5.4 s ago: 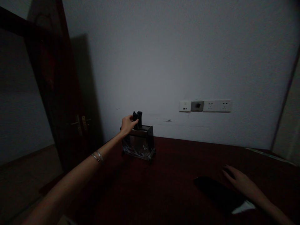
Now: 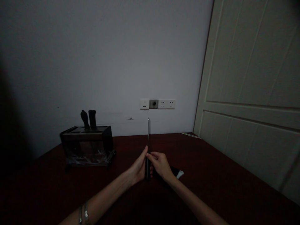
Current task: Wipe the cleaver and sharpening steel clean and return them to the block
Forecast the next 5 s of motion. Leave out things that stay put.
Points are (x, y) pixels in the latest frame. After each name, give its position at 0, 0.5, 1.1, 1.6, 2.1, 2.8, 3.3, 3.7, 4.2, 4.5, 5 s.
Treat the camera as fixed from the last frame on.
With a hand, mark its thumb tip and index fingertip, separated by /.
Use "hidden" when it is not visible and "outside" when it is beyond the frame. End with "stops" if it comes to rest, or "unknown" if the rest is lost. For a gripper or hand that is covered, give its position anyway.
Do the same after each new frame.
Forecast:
steel cleaver with black handle: (149, 142) (147, 143) (142, 148) (137, 154) (141, 157) (139, 157) (141, 157) (140, 153) (138, 148) (140, 153) (139, 147)
black and white cloth: (176, 173) (176, 173) (160, 175) (164, 167) (150, 130) (133, 159) (137, 138) (134, 147) (130, 162) (140, 134) (131, 162)
left hand: (146, 147)/(153, 163) (140, 147)/(144, 164) (134, 153)/(134, 172) (131, 159)/(129, 176) (134, 161)/(132, 181) (132, 160)/(132, 180) (135, 160)/(132, 181) (132, 157)/(131, 179) (130, 157)/(130, 178) (132, 159)/(131, 181) (130, 157)/(129, 178)
right hand: (147, 153)/(148, 160) (147, 157)/(147, 167) (165, 187)/(162, 170) (169, 165)/(168, 158) (154, 130)/(154, 125) (143, 165)/(137, 161) (143, 140)/(139, 134) (141, 149)/(136, 143) (140, 162)/(133, 157) (145, 135)/(142, 133) (140, 161)/(136, 160)

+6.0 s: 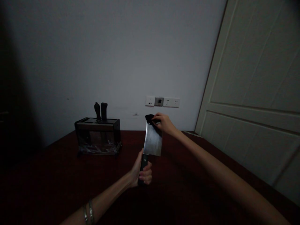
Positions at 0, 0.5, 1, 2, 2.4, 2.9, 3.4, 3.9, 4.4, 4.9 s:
steel cleaver with black handle: (152, 144) (150, 144) (148, 137) (151, 141) (147, 136) (150, 140) (149, 141) (150, 142) (150, 143) (153, 141)
black and white cloth: (152, 121) (146, 135) (142, 145) (153, 121) (147, 144) (154, 120) (150, 128) (151, 117) (154, 119) (167, 132)
left hand: (143, 150)/(143, 170) (141, 148)/(141, 168) (140, 148)/(141, 166) (142, 147)/(141, 167) (139, 146)/(139, 164) (142, 147)/(140, 166) (141, 147)/(140, 167) (142, 150)/(144, 170) stops
right hand: (154, 122)/(150, 121) (151, 140)/(144, 137) (145, 149)/(140, 146) (157, 125)/(152, 123) (153, 148)/(144, 145) (160, 123)/(153, 120) (155, 133)/(148, 130) (152, 121)/(149, 117) (154, 123)/(151, 120) (166, 133)/(164, 131)

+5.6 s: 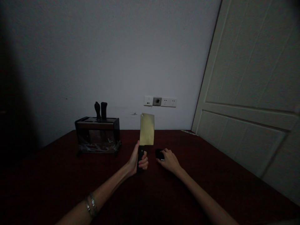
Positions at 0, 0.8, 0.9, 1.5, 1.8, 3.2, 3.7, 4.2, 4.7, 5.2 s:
steel cleaver with black handle: (146, 135) (149, 136) (150, 137) (149, 137) (152, 137) (154, 138) (154, 140) stops
black and white cloth: (160, 154) (169, 158) (169, 158) (169, 158) (169, 158) hidden (135, 118) (158, 134) stops
left hand: (138, 142)/(142, 158) (151, 160)/(149, 157) (153, 161)/(151, 158) (155, 162)/(156, 160) (155, 178)/(158, 162) (151, 144)/(151, 143) (133, 119)/(134, 116) (151, 138)/(158, 136) (158, 143)/(158, 130) (158, 143)/(160, 130)
right hand: (157, 159)/(160, 153) (151, 141)/(147, 154) (150, 140)/(146, 153) (151, 140)/(145, 150) (154, 139)/(149, 150) (163, 140)/(163, 153) stops

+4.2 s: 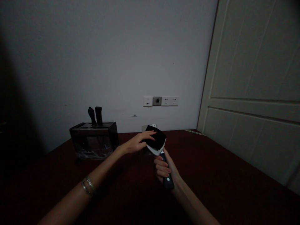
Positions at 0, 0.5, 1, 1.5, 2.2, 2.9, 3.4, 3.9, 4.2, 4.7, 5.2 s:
black and white cloth: (155, 139) (153, 140) (155, 141) (156, 139) (152, 133) (161, 138) (151, 132) (146, 130) (151, 134) (155, 141) (157, 141)
left hand: (148, 145)/(156, 142) (156, 149)/(156, 134) (156, 150)/(158, 134) (157, 147)/(159, 132) (157, 140)/(156, 127) (163, 146)/(163, 131) (154, 141)/(155, 127) (149, 137)/(150, 124) (152, 145)/(155, 129) (155, 152)/(160, 134) (157, 152)/(162, 135)

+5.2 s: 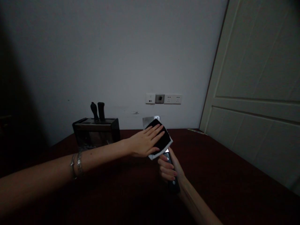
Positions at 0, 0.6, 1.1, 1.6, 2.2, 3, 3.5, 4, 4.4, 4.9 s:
steel cleaver with black handle: (157, 142) (156, 143) (155, 144) (155, 142) (157, 144) (157, 143) (155, 142) (154, 139) (154, 129) (152, 119)
black and white cloth: (159, 138) (159, 135) (152, 123) (161, 136) (155, 126) (154, 129) (149, 120) (136, 107) (133, 109) (144, 123)
left hand: (159, 150)/(165, 133) (158, 148)/(165, 132) (153, 131)/(157, 119) (162, 149)/(167, 131) (158, 136)/(159, 120) (154, 140)/(158, 124) (151, 125)/(152, 114) (137, 108)/(140, 106) (133, 111)/(134, 109) (144, 133)/(149, 126)
right hand: (166, 146)/(168, 161) (165, 146)/(168, 161) (164, 147)/(166, 162) (164, 147)/(166, 162) (165, 144)/(168, 161) (166, 145)/(169, 161) (165, 146)/(168, 161) (165, 144)/(166, 161) (165, 134)/(164, 149) (162, 126)/(160, 140)

